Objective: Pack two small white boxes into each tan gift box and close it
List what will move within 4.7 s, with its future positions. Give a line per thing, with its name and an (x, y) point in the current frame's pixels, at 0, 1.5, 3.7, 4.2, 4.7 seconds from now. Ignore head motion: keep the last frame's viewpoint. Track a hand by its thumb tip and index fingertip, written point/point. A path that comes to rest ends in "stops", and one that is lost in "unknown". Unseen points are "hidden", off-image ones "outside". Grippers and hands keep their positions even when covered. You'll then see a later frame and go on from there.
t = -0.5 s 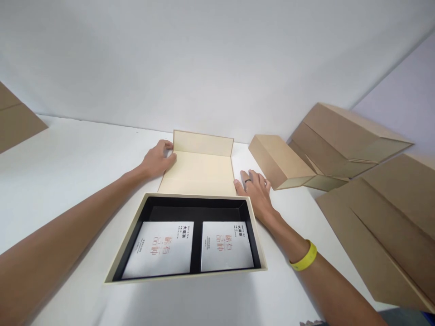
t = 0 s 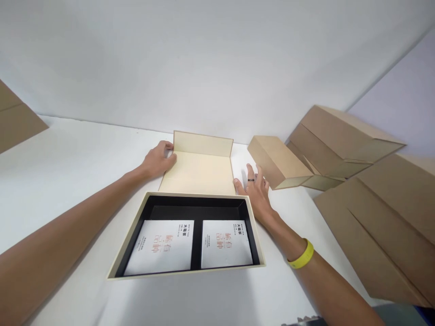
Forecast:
stack of small white boxes: hidden hidden (166, 137) (166, 137) (196, 136)
left hand: (176, 158)/(173, 147) (154, 149)/(156, 151) (161, 156)/(162, 158) (158, 148)/(159, 157) (210, 147)/(187, 128)

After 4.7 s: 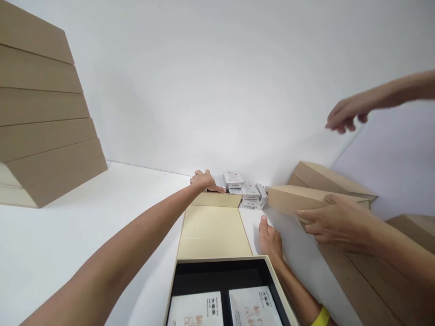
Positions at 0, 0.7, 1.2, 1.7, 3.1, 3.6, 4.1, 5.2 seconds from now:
stack of small white boxes: (215, 182) (183, 181) (112, 175) (101, 209) (104, 206) (100, 212) (93, 213) (108, 205)
small white box: hidden hidden hidden hidden (109, 186) (97, 197) (91, 194) (96, 199)
left hand: (226, 191)/(207, 174) (192, 176)/(183, 165) (118, 183)/(95, 166) (105, 233)/(95, 187) (108, 205)/(115, 175) (96, 217)/(101, 187) (85, 203)/(98, 182) unknown
right hand: (256, 218)/(258, 231) (259, 218)/(256, 237) (259, 219)/(256, 237) (258, 221)/(257, 239) (252, 222)/(250, 243) (251, 222)/(250, 242) (252, 223)/(250, 243) (249, 220)/(249, 236)

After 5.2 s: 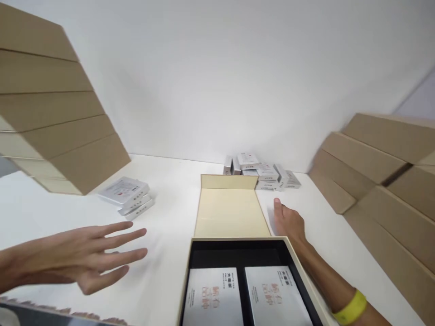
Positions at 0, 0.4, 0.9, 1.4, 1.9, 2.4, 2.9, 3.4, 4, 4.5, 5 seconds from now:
bunch of small white boxes: (287, 178) (287, 178) (287, 176) (279, 166) (315, 179) (309, 180) stops
small white box: (249, 160) (249, 160) (249, 160) (249, 162) (249, 161) (249, 160) (228, 147) (214, 162) (218, 163) stops
right hand: (274, 201)/(274, 216) (276, 189)/(288, 182) (265, 184)/(262, 169) (287, 174)/(286, 163) (309, 185)/(320, 187) (304, 187)/(316, 190) (303, 188)/(315, 191) (303, 189)/(315, 191) (305, 188)/(317, 191) stops

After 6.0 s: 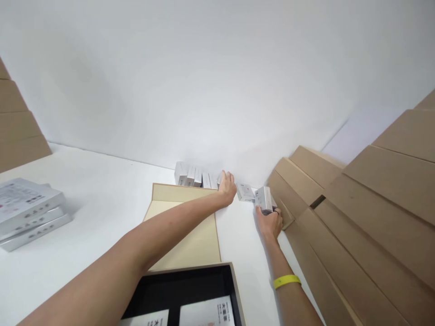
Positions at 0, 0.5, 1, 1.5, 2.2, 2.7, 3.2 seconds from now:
bunch of small white boxes: (264, 199) (265, 199) (266, 200) (266, 200) (265, 202) (254, 196) (233, 185)
small white box: (246, 192) (249, 194) (240, 190) (235, 190) (234, 185) (235, 188) hidden
row of small white boxes: (197, 177) (197, 177) (197, 177) (197, 177) (197, 177) (202, 179) (206, 178)
left hand: (234, 195)/(235, 185) (252, 200)/(252, 192) (253, 198)/(251, 191) (247, 197)/(243, 190) (247, 194)/(244, 186) (203, 169)/(193, 158) (199, 191)/(190, 170)
right hand: (261, 206)/(269, 207) (262, 205)/(270, 207) (262, 205)/(270, 208) (263, 206)/(270, 208) (262, 206)/(270, 209) (250, 197)/(257, 194) (229, 187)/(236, 179)

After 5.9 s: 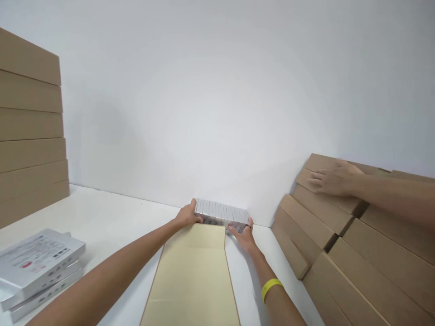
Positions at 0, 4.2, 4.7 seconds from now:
small white box: (37, 260) hidden (45, 232)
left hand: (200, 214)/(197, 209) (109, 267)/(99, 235) (78, 243)/(63, 208)

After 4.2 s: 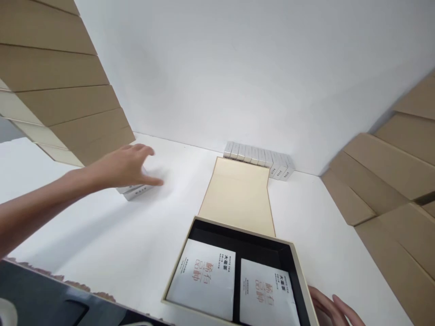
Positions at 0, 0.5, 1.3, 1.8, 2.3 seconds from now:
small white box: hidden (120, 155) (267, 286) (272, 287) (276, 311)
left hand: (163, 177)/(154, 158) (137, 156)/(123, 134) (284, 271)/(283, 265) (277, 271)/(259, 250) (278, 297)/(256, 285)

